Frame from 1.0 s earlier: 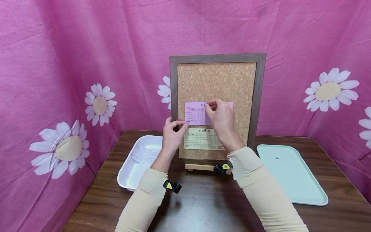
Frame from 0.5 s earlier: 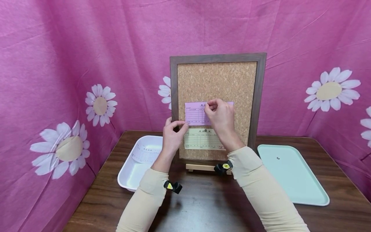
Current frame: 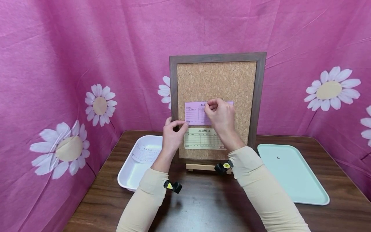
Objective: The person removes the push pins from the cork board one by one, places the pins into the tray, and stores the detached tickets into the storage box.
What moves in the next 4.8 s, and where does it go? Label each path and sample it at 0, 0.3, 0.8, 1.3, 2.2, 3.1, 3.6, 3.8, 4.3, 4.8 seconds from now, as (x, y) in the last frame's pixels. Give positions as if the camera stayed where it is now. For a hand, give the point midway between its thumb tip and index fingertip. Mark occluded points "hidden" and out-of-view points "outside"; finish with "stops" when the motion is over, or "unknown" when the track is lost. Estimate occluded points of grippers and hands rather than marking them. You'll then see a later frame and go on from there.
pink paper ticket: (204, 113) (204, 113) (204, 113) (206, 113) (196, 110) (188, 110) (185, 112) (183, 111) (182, 114) (178, 112)
small metal push pin: (207, 103) (207, 103) (207, 104) (209, 105) (216, 109) (225, 114) (228, 115) (230, 116) (235, 119) (238, 122)
left hand: (190, 124) (190, 124) (190, 124) (189, 123) (178, 121) (171, 120) (166, 118) (165, 118) (163, 118) (159, 118)
right hand: (211, 104) (212, 105) (212, 105) (215, 107) (222, 111) (231, 116) (234, 116) (237, 117) (242, 120) (244, 123)

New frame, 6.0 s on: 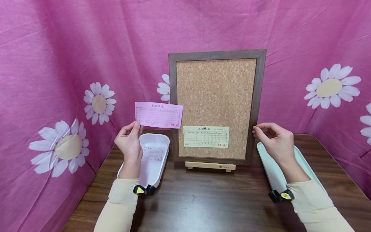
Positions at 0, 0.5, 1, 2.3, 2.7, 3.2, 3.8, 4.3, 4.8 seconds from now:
pink paper ticket: (159, 115) (149, 122) (145, 128) (135, 153) (138, 158) (139, 159) (139, 160) (145, 168) (145, 168)
small metal push pin: (254, 127) (261, 132) (270, 141) (277, 157) (277, 161) (280, 163) (281, 163) (278, 163) (278, 163)
left hand: (140, 122) (131, 128) (127, 134) (122, 158) (124, 161) (122, 161) (121, 161) (122, 162) (118, 160)
right hand: (261, 128) (269, 134) (279, 143) (286, 160) (286, 163) (288, 165) (290, 164) stops

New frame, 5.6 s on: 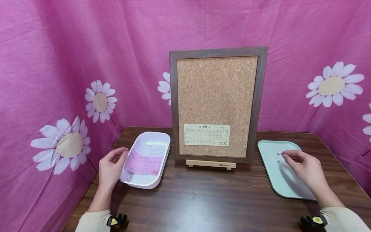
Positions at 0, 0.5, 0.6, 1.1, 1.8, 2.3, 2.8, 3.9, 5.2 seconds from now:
left hand: (128, 152) (136, 148) (138, 148) (145, 147) (151, 148) (160, 148) (167, 148) (178, 148) (186, 148)
right hand: (291, 156) (285, 152) (283, 152) (275, 149) (266, 148) (258, 147) (252, 146) (241, 142) (230, 139)

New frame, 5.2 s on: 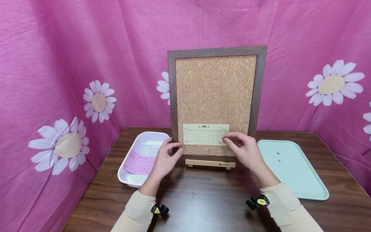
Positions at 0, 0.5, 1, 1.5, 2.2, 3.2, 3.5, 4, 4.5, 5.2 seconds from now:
right hand: (229, 139) (226, 138) (222, 138) (219, 138) (214, 133) (210, 128) stops

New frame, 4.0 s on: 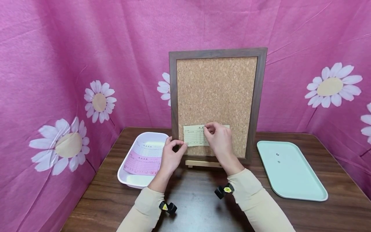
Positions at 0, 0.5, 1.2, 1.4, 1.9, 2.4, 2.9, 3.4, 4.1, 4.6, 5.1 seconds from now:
pale yellow paper ticket: (203, 136) (203, 136) (202, 136) (202, 136) (202, 136) (203, 136) (204, 135) (197, 133) (190, 132) (187, 134) (183, 134)
small metal push pin: (205, 127) (205, 127) (205, 127) (205, 127) (204, 127) (205, 128) (209, 128) (211, 130) (213, 133) (217, 134) (221, 136)
left hand: (190, 146) (190, 146) (190, 146) (190, 146) (190, 145) (189, 145) (187, 144) (180, 142) (173, 139) (169, 138) (164, 138)
right hand: (209, 128) (209, 128) (210, 128) (210, 128) (210, 128) (210, 129) (213, 131) (215, 133) (219, 134) (223, 135) (227, 137)

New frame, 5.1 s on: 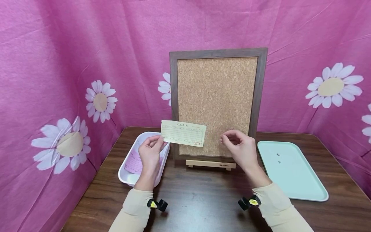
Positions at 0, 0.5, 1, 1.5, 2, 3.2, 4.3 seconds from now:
pale yellow paper ticket: (183, 133) (174, 130) (169, 132) (160, 134) (152, 138) (143, 145) (144, 151)
small metal push pin: (221, 135) (228, 139) (240, 140) (249, 143) (263, 148) (287, 163) (288, 168)
left hand: (165, 138) (157, 138) (150, 139) (141, 142) (133, 146) (125, 152) (126, 153)
right hand: (228, 137) (234, 140) (247, 142) (258, 145) (270, 150) (297, 165) (297, 170)

